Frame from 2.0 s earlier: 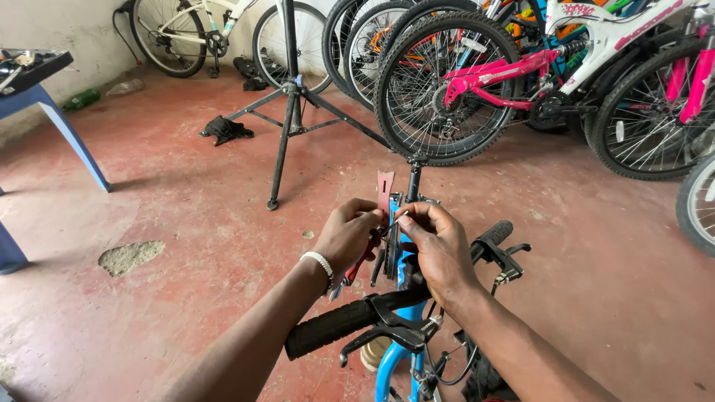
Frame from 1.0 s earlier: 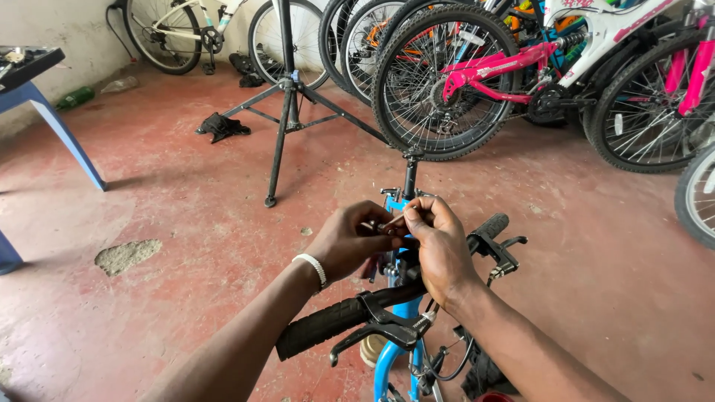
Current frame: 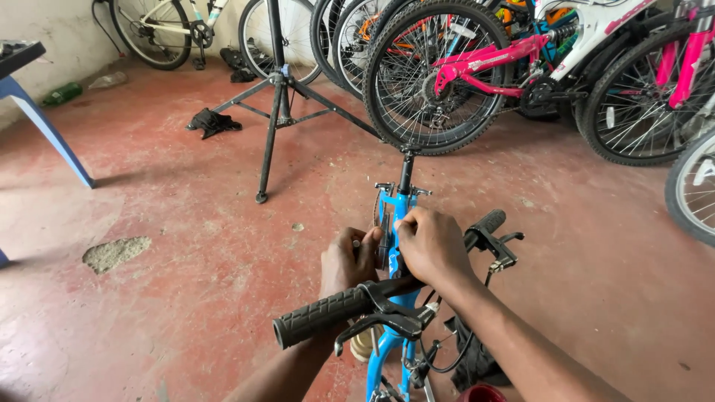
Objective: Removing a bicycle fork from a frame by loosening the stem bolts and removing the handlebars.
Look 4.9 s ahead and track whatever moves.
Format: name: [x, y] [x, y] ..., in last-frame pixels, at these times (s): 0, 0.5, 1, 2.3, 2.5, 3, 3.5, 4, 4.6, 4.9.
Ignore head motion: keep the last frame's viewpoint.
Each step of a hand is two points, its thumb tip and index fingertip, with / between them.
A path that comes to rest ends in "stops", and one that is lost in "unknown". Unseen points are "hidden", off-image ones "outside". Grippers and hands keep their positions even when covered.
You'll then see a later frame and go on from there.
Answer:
red folding hex-key multi-tool: [357, 250] [373, 256] hidden hidden hidden [324, 231] [350, 244] [371, 254] [366, 254] [359, 262]
left hand: [379, 229]/[372, 245] [393, 251]/[391, 241] [406, 277]/[391, 249] [408, 277]/[391, 249] [410, 287]/[392, 251] [392, 245]/[385, 252] [387, 252]/[381, 252] [394, 251]/[382, 248] [395, 253]/[389, 260] [382, 252]/[384, 258]
right hand: [406, 221]/[403, 234] [413, 206]/[405, 233] [405, 202]/[396, 233] [407, 217]/[425, 242] [405, 218]/[424, 242] [397, 219]/[418, 246] [404, 213]/[417, 243] [408, 214]/[418, 242] [422, 215]/[432, 241] [418, 214]/[428, 241]

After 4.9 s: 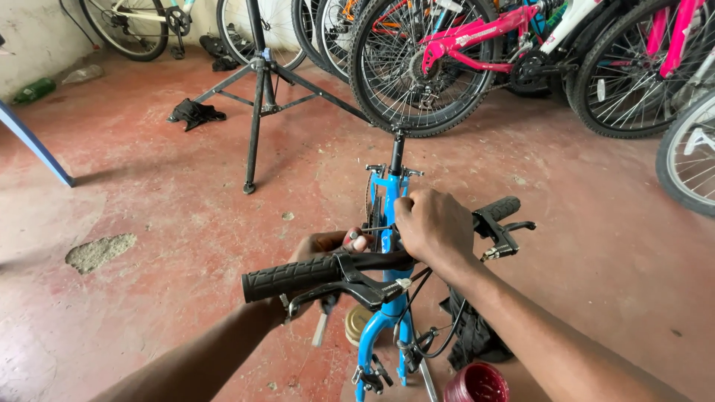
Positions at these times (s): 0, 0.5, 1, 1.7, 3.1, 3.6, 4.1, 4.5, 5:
red folding hex-key multi-tool: [346, 251] [304, 288] [288, 262] [283, 248] [371, 241] [304, 247] [382, 189] [408, 180] [464, 151]
blue bicycle frame with fork and black handlebars: [397, 261] [394, 262] [398, 262] [399, 261] [400, 262] [396, 259] [380, 261] [390, 253] [383, 260]
left hand: [370, 239]/[373, 246] [356, 226]/[365, 241] [368, 219]/[384, 209] [374, 244]/[391, 229] [400, 243]/[395, 231] [338, 213]/[344, 237] [398, 141]/[398, 159] [410, 282]/[362, 285] [345, 257]/[370, 240]
right hand: [406, 198]/[418, 226] [404, 202]/[418, 226] [408, 199]/[418, 224] [410, 199]/[420, 225] [406, 204]/[426, 230] [395, 197]/[415, 224] [362, 176]/[379, 186] [406, 150]/[403, 163] [455, 99]/[454, 108]

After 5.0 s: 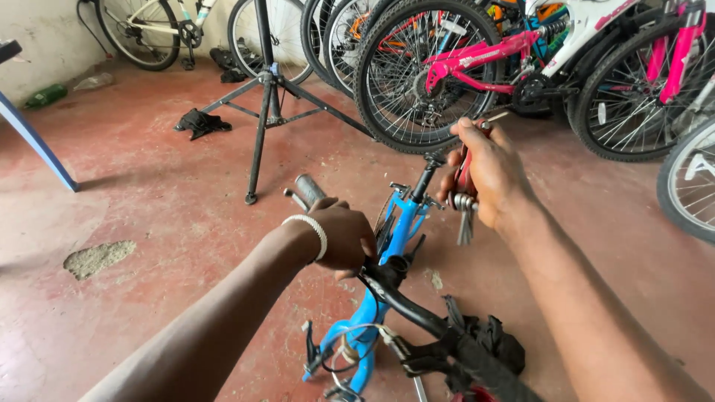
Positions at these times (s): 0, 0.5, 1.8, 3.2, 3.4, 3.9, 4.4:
red folding hex-key multi-tool: [467, 173] [414, 315] [367, 338] hidden [367, 314] [378, 320] [425, 283]
blue bicycle frame with fork and black handlebars: [383, 279] [351, 280] [329, 265] [325, 267] [322, 262] [324, 260] [327, 267]
left hand: [344, 276]/[371, 258] [347, 263]/[345, 255] [325, 219]/[302, 236] [322, 218]/[299, 234] [312, 215]/[293, 231] stops
right hand: [459, 122]/[458, 130] [382, 265]/[383, 276] [342, 256]/[338, 277] [337, 296]/[355, 271] [331, 254]/[338, 282] [340, 261]/[358, 275] [333, 272]/[368, 280]

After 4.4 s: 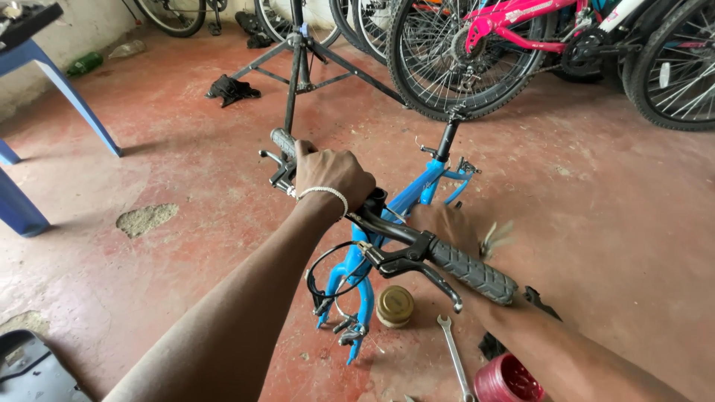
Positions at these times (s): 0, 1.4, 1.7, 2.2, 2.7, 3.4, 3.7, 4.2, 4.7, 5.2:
red folding hex-key multi-tool: [475, 243] [406, 270] [399, 266] [401, 266] [408, 265] [413, 267] [416, 268] [416, 260] [411, 257] [407, 255]
blue bicycle frame with fork and black handlebars: [374, 226] [366, 217] [368, 217] [368, 218] [366, 218] [374, 223] [364, 215] [361, 210] stops
left hand: [360, 176]/[346, 188] [354, 170]/[339, 182] [357, 170]/[342, 183] [358, 173]/[342, 184] [357, 172]/[341, 183] [367, 169]/[353, 184] [327, 159]/[318, 147] [321, 168]/[299, 146] [312, 164]/[295, 144] [313, 163]/[298, 143]
right hand: [380, 231]/[415, 240] [365, 203]/[384, 242] [385, 193]/[401, 228] [395, 205]/[401, 217] [388, 189]/[401, 220] [391, 231]/[408, 232] [381, 208]/[382, 209] [374, 201]/[393, 227] [369, 227]/[384, 225] [371, 215]/[355, 233]

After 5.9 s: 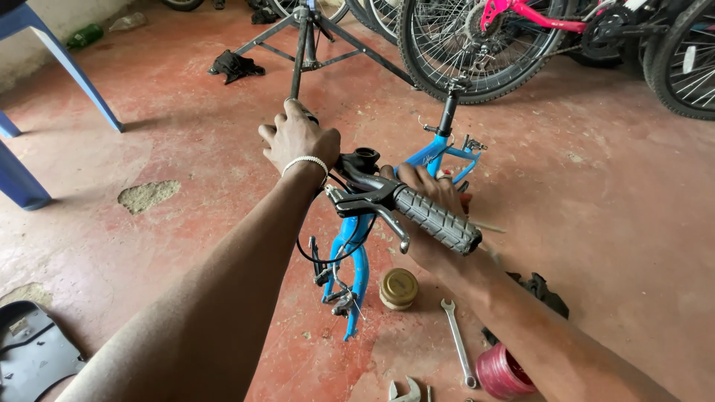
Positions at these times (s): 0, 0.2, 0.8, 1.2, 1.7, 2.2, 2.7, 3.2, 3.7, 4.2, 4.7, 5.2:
red folding hex-key multi-tool: [456, 201] hidden hidden hidden [447, 261] [437, 261] [427, 260] stops
blue bicycle frame with fork and black handlebars: [364, 188] [365, 190] [362, 181] [368, 179] [381, 192] [379, 190] [375, 190] [377, 194] [380, 196] [376, 192] [374, 188] [373, 187]
left hand: [322, 139]/[305, 117] [324, 138]/[303, 115] [337, 177]/[349, 177] [383, 184]/[379, 148] [403, 195]/[397, 184] [398, 233]/[378, 233] [395, 245]/[381, 236] [392, 256]/[373, 243] [396, 256]/[370, 237] [387, 245]/[346, 241] [324, 233]/[351, 251] [350, 226]/[366, 245]
right hand: [397, 202]/[393, 184] [391, 190]/[396, 183] [384, 180]/[400, 183] [394, 178]/[407, 181] [409, 197]/[408, 179] [388, 173]/[388, 151] [372, 170]/[365, 148] [482, 198]/[451, 190] [458, 177]/[471, 199] [442, 168]/[504, 192] [442, 162]/[440, 195] [436, 174]/[484, 205]

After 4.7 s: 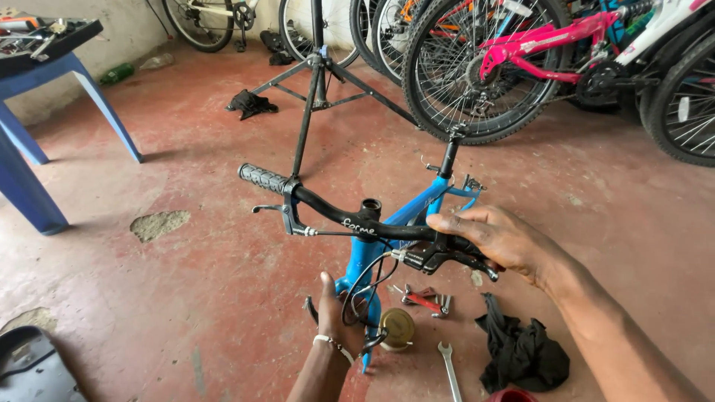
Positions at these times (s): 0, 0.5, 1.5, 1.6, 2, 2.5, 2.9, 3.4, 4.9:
red folding hex-key multi-tool: [425, 301] [425, 301] [425, 301] [418, 300] [423, 318] [443, 301] [459, 294] [458, 304] [445, 260]
left hand: [322, 273]/[347, 292] [347, 267]/[361, 287] [345, 265]/[372, 281] [343, 259]/[371, 276] [336, 300]/[356, 313] [409, 292]/[408, 301] [434, 274]/[437, 284] [431, 283]/[432, 278] [384, 223]/[366, 231]
right hand: [431, 216]/[431, 245] [426, 226]/[472, 258] [427, 281]/[430, 283] [422, 298]/[420, 301] [425, 308]/[427, 291] [429, 275]/[424, 286] [446, 268]/[448, 294] [435, 282]/[442, 290] [437, 219]/[423, 219]

